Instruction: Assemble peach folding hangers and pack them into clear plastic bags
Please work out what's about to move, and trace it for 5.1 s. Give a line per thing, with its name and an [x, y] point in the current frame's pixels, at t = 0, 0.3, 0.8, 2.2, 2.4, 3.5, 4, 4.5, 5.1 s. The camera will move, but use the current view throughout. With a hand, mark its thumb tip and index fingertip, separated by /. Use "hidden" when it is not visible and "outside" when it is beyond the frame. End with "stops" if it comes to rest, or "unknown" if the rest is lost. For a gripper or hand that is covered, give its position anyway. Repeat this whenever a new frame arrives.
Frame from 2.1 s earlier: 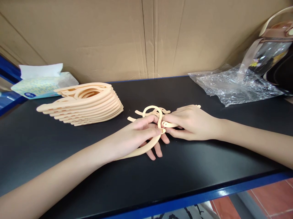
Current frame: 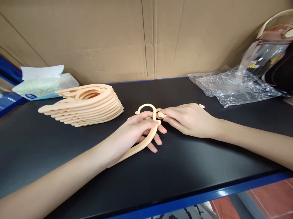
peach hanger arm with hook: [144, 144] [144, 144] [144, 145] [145, 146] [145, 146] [132, 129] [135, 137] [139, 143] [140, 140]
peach hanger arm without hook: [181, 113] [180, 113] [181, 116] [182, 118] [183, 118] [186, 109] [181, 114] [179, 123] [178, 114]
left hand: [161, 122]/[164, 124] [162, 122]/[164, 123] [162, 123]/[165, 124] [163, 125]/[167, 125] [163, 126]/[167, 125] [154, 132]/[152, 138] [158, 139]/[155, 147] [165, 149]/[163, 149] [166, 143]/[156, 152]
right hand: [165, 118]/[159, 116] [166, 119]/[158, 116] [167, 123]/[161, 121] [164, 127]/[184, 128] [164, 127]/[185, 128] [171, 113]/[171, 113] [168, 119]/[170, 120] [168, 131]/[163, 126] [171, 116]/[162, 116]

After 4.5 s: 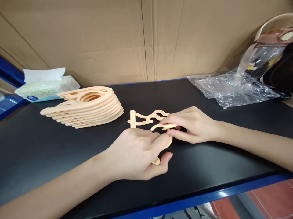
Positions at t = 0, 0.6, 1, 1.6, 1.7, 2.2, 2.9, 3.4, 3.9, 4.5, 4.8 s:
peach hanger arm with hook: [140, 145] [141, 142] [130, 128] [145, 133] [145, 136] [152, 140] [153, 138] [139, 119] [141, 130] [143, 142] [143, 143]
peach hanger arm without hook: [179, 124] [178, 115] [182, 107] [182, 105] [182, 108] [182, 108] [180, 106] [181, 103] [179, 113] stops
left hand: [166, 150]/[163, 150] [166, 145]/[157, 153] [153, 125]/[147, 129] [174, 145]/[157, 141] [176, 148]/[158, 143] [179, 159]/[169, 151] [176, 153]/[172, 154] [155, 125]/[161, 123] [161, 120]/[160, 121] [161, 116]/[161, 122] [160, 118]/[160, 123]
right hand: [168, 132]/[163, 127] [171, 118]/[162, 117] [171, 112]/[165, 105] [172, 111]/[168, 108] [173, 111]/[167, 109] [170, 112]/[167, 106] [169, 110]/[167, 108] [171, 104]/[164, 104] [166, 118]/[159, 118] [165, 119]/[158, 120] [166, 121]/[159, 121]

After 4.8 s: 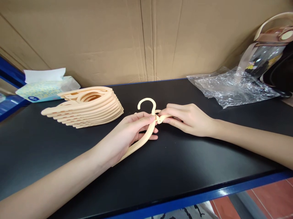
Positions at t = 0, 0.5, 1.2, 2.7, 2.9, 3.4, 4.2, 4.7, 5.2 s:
peach hanger arm with hook: [142, 142] [142, 140] [143, 141] [142, 143] [142, 143] [142, 143] [142, 143] [139, 138] [139, 135]
peach hanger arm without hook: [176, 114] [177, 113] [176, 113] [177, 113] [177, 113] [178, 116] [179, 118] [176, 113] [163, 106]
left hand: [159, 117]/[159, 122] [157, 118]/[160, 118] [159, 118]/[164, 117] [160, 121]/[167, 119] [160, 121]/[167, 118] [161, 121]/[167, 119] [161, 122]/[165, 130] [163, 127]/[159, 137] [161, 127]/[158, 129]
right hand: [165, 120]/[159, 120] [166, 119]/[159, 117] [166, 118]/[161, 118] [164, 127]/[163, 123] [164, 127]/[163, 122] [164, 129]/[164, 123] [164, 129]/[166, 126] [163, 128]/[164, 122] [162, 125]/[164, 113]

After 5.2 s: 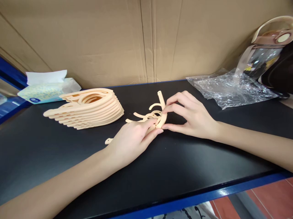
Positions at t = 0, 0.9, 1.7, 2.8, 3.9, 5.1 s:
peach hanger arm with hook: [140, 136] [165, 134] [165, 123] [164, 121] [166, 121] [166, 120]
peach hanger arm without hook: [163, 107] [170, 97] [169, 102] [167, 101] stops
small curved peach hanger clip: [143, 122] [143, 122] [145, 119] [145, 119] [153, 125] [151, 127]
left hand: [161, 128]/[158, 130] [164, 138]/[166, 132] [147, 127]/[159, 114] [143, 121]/[153, 115] [154, 124]/[153, 125] [153, 127]/[149, 130]
right hand: [162, 126]/[164, 114] [177, 105]/[168, 107] [174, 103]/[168, 108] [165, 122]/[161, 121] [166, 123]/[166, 123] [165, 120]/[161, 122]

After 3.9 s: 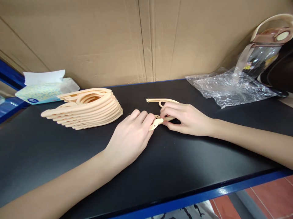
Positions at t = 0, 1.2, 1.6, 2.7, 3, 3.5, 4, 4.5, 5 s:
peach hanger arm without hook: [165, 100] [165, 100] [165, 100] [169, 101] [168, 101] [166, 101] [164, 101] [167, 101] [170, 96]
left hand: [153, 124]/[152, 125] [152, 127]/[148, 130] [152, 128]/[146, 134] [158, 127]/[149, 130] [160, 129]/[150, 129] [157, 130]/[150, 126] [160, 131]/[149, 130] [157, 129]/[149, 128] [158, 130]/[149, 132]
right hand: [165, 123]/[164, 123] [164, 120]/[160, 122] [163, 121]/[159, 121] [165, 127]/[165, 125] [164, 127]/[166, 124] [163, 129]/[163, 125] [163, 129]/[161, 129] stops

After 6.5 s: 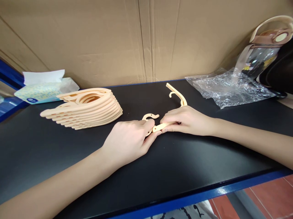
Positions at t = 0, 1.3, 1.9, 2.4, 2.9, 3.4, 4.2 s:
small curved peach hanger clip: [149, 131] [147, 120] [148, 128] [149, 128] [149, 129] [150, 131] [151, 133]
left hand: [156, 131]/[146, 133] [151, 120]/[142, 131] [159, 128]/[147, 134] [159, 129]/[153, 126] [157, 129]/[151, 124] [159, 130]/[147, 125] [157, 132]/[149, 128]

